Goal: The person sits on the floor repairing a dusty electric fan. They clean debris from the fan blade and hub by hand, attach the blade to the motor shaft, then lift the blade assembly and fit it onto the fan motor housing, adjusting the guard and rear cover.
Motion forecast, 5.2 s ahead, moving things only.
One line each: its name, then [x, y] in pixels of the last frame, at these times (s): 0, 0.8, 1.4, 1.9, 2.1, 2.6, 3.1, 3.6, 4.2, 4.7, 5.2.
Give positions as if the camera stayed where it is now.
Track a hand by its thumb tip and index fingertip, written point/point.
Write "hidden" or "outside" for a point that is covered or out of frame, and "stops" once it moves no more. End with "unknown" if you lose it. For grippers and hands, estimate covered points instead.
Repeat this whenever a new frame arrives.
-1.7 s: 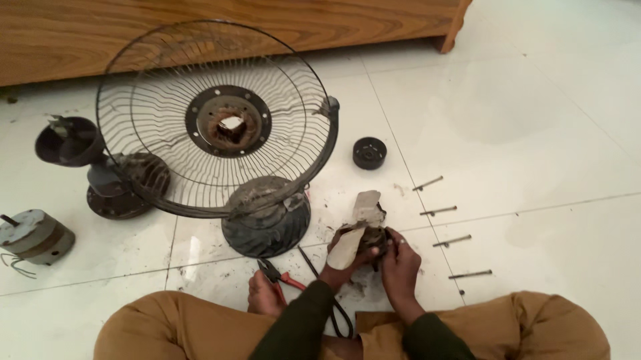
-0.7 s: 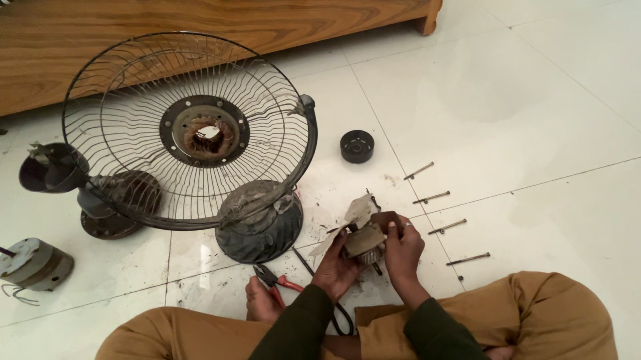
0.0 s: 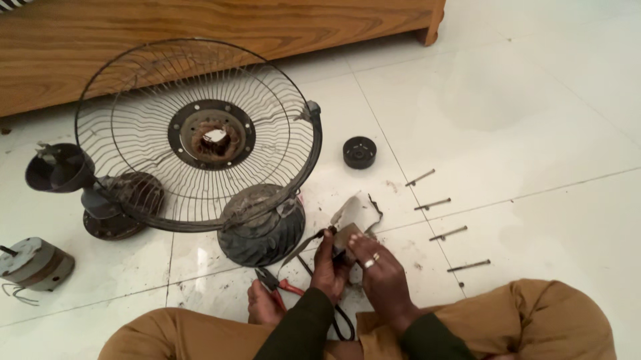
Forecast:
reddish-brown sandpaper piece: [350, 234] [369, 238] [348, 237] [347, 233] [366, 236] [347, 234] [345, 233] [377, 233] [379, 233] [351, 235] [360, 238]
left hand: [328, 230]/[344, 225] [335, 232]/[348, 230] [330, 232]/[342, 231] [329, 231]/[345, 231] [333, 231]/[346, 230] [330, 230]/[345, 230] [330, 229]/[346, 229] [329, 230]/[351, 232] [326, 231]/[344, 230] [336, 229]/[349, 232] [342, 229]/[350, 232]
right hand: [373, 254]/[357, 239] [376, 245]/[365, 227] [368, 254]/[356, 234] [366, 255]/[346, 238] [374, 246]/[363, 226] [369, 254]/[352, 238] [367, 249]/[351, 232] [383, 237]/[382, 229] [380, 232]/[376, 224] [367, 250]/[358, 235] [375, 245]/[369, 239]

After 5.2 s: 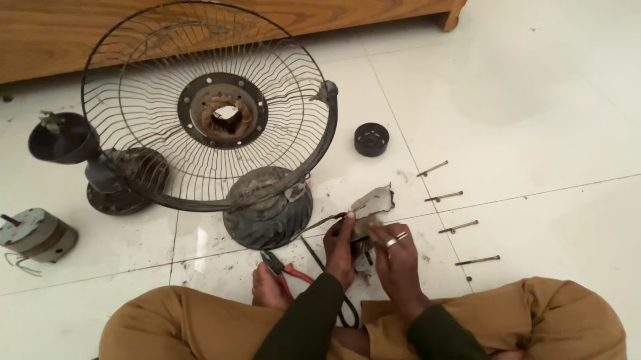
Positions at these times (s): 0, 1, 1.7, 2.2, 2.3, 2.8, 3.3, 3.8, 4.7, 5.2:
reddish-brown sandpaper piece: [369, 226] [367, 226] [372, 227] [371, 227] [372, 227] [379, 232] [376, 231] [380, 229] stops

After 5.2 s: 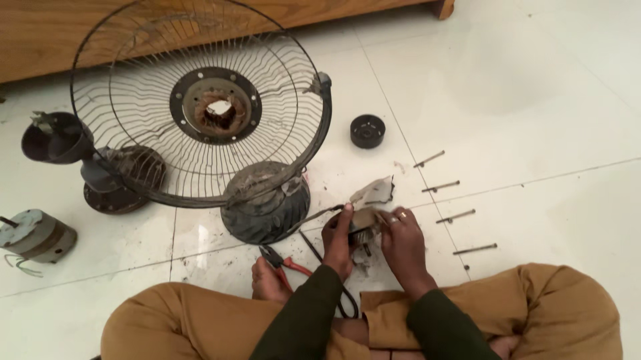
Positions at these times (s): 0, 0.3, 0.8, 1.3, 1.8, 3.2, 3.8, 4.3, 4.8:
reddish-brown sandpaper piece: [382, 218] [380, 218] [373, 219] [381, 219] [365, 220] [379, 221] [362, 216] [370, 218] [382, 221]
right hand: [383, 226]/[376, 211] [383, 225]/[376, 212] [379, 223]/[374, 212] [382, 224]/[377, 211] [372, 228]/[367, 214] [377, 222]/[376, 210] [367, 227]/[364, 211] [375, 224]/[371, 210] [377, 221]/[374, 213]

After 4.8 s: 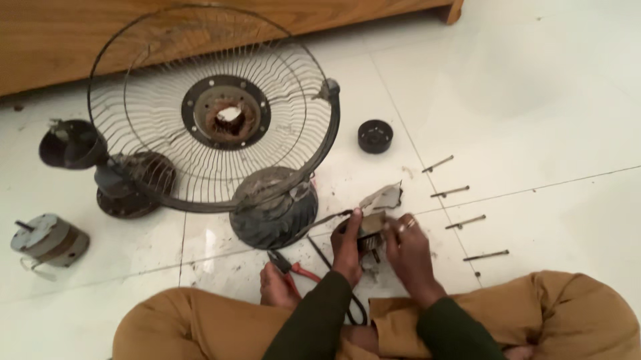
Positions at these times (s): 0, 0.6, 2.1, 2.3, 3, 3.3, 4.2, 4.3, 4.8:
fan blade with rotor and motor cap: [368, 226] [366, 224] [408, 214] [409, 213] [417, 201] [420, 196] [445, 194] [441, 188] [417, 193]
table fan body with wire guard: [228, 118] [228, 118] [228, 118] [228, 118] [227, 122] [228, 131] [227, 132] [228, 138] [231, 161]
reddish-brown sandpaper piece: [391, 226] [413, 226] hidden hidden hidden hidden hidden hidden hidden
left hand: [355, 213]/[363, 218] [349, 209]/[361, 213] [282, 225]/[297, 220] [242, 220]/[252, 218] [156, 192]/[157, 195] [188, 224]/[181, 234] [236, 232]/[219, 245] [250, 241]/[234, 254] [218, 272]/[215, 267]
right hand: [386, 227]/[383, 218] [403, 219]/[416, 209] [445, 212]/[379, 204] [447, 210]/[385, 200] [436, 212]/[405, 196] [445, 206]/[411, 188] [483, 202]/[428, 183] [475, 198]/[436, 178] [443, 198]/[409, 187]

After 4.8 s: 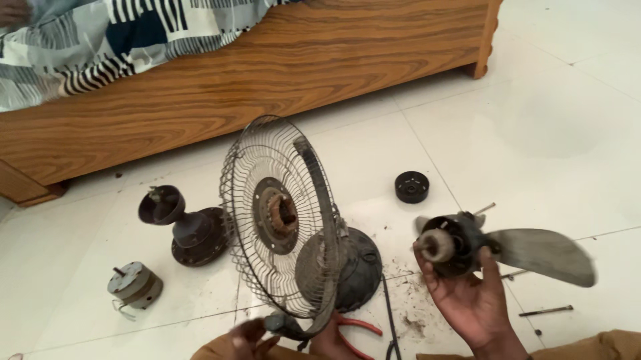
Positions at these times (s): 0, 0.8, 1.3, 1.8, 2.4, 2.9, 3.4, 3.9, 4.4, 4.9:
fan blade with rotor and motor cap: [457, 243] [391, 221] [350, 209] [331, 203] [328, 202] [302, 206] [321, 208] [295, 209] [289, 210] [246, 205]
table fan body with wire guard: [280, 215] [290, 215] [295, 217] [296, 216] [297, 216] [297, 216] [299, 214] [302, 213] [299, 215] [292, 222]
left hand: [267, 319]/[264, 314] [260, 244]/[280, 229] [284, 249]/[284, 230] [283, 249]/[283, 232] [277, 244]/[288, 225] [279, 238]/[282, 220] [273, 235]/[283, 219] [285, 226]/[290, 216] [280, 211]/[294, 209] [274, 217]/[287, 211]
right hand: [483, 248]/[448, 236] [422, 230]/[397, 217] [364, 212]/[359, 209] [345, 209]/[344, 204] [344, 210]/[351, 190] [322, 215]/[329, 200] [349, 203]/[333, 207] [308, 221]/[329, 197] [297, 230]/[314, 201] [292, 339]/[318, 273]

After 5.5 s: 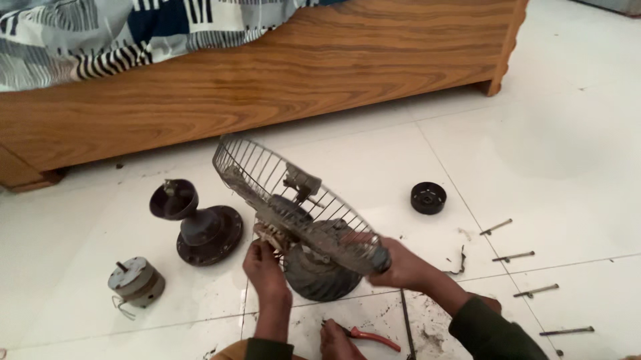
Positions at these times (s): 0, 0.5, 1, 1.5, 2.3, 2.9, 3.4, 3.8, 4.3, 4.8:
fan blade with rotor and motor cap: [292, 205] [292, 205] [288, 200] [277, 204] [307, 204] [302, 205] [304, 206] [304, 206] [315, 203] [319, 204]
table fan body with wire guard: [280, 226] [293, 226] [295, 224] [293, 226] [324, 235] [325, 233] [324, 233] [320, 235] stops
left hand: [264, 238]/[274, 239] [273, 237]/[288, 242] [288, 230]/[297, 234] [287, 240]/[295, 235] [350, 273]/[334, 255] [316, 265]/[329, 256] [303, 277]/[316, 267] [191, 125]/[219, 120] [280, 156]/[293, 200] [278, 169]/[289, 207]
right hand: [374, 281]/[355, 246] [371, 256]/[394, 235] [345, 177]/[327, 192] [358, 159]/[320, 190] [384, 141]/[357, 174] [380, 138]/[344, 185] [378, 142]/[346, 183] [373, 141]/[338, 186] [370, 144]/[332, 180] [407, 131]/[361, 143]

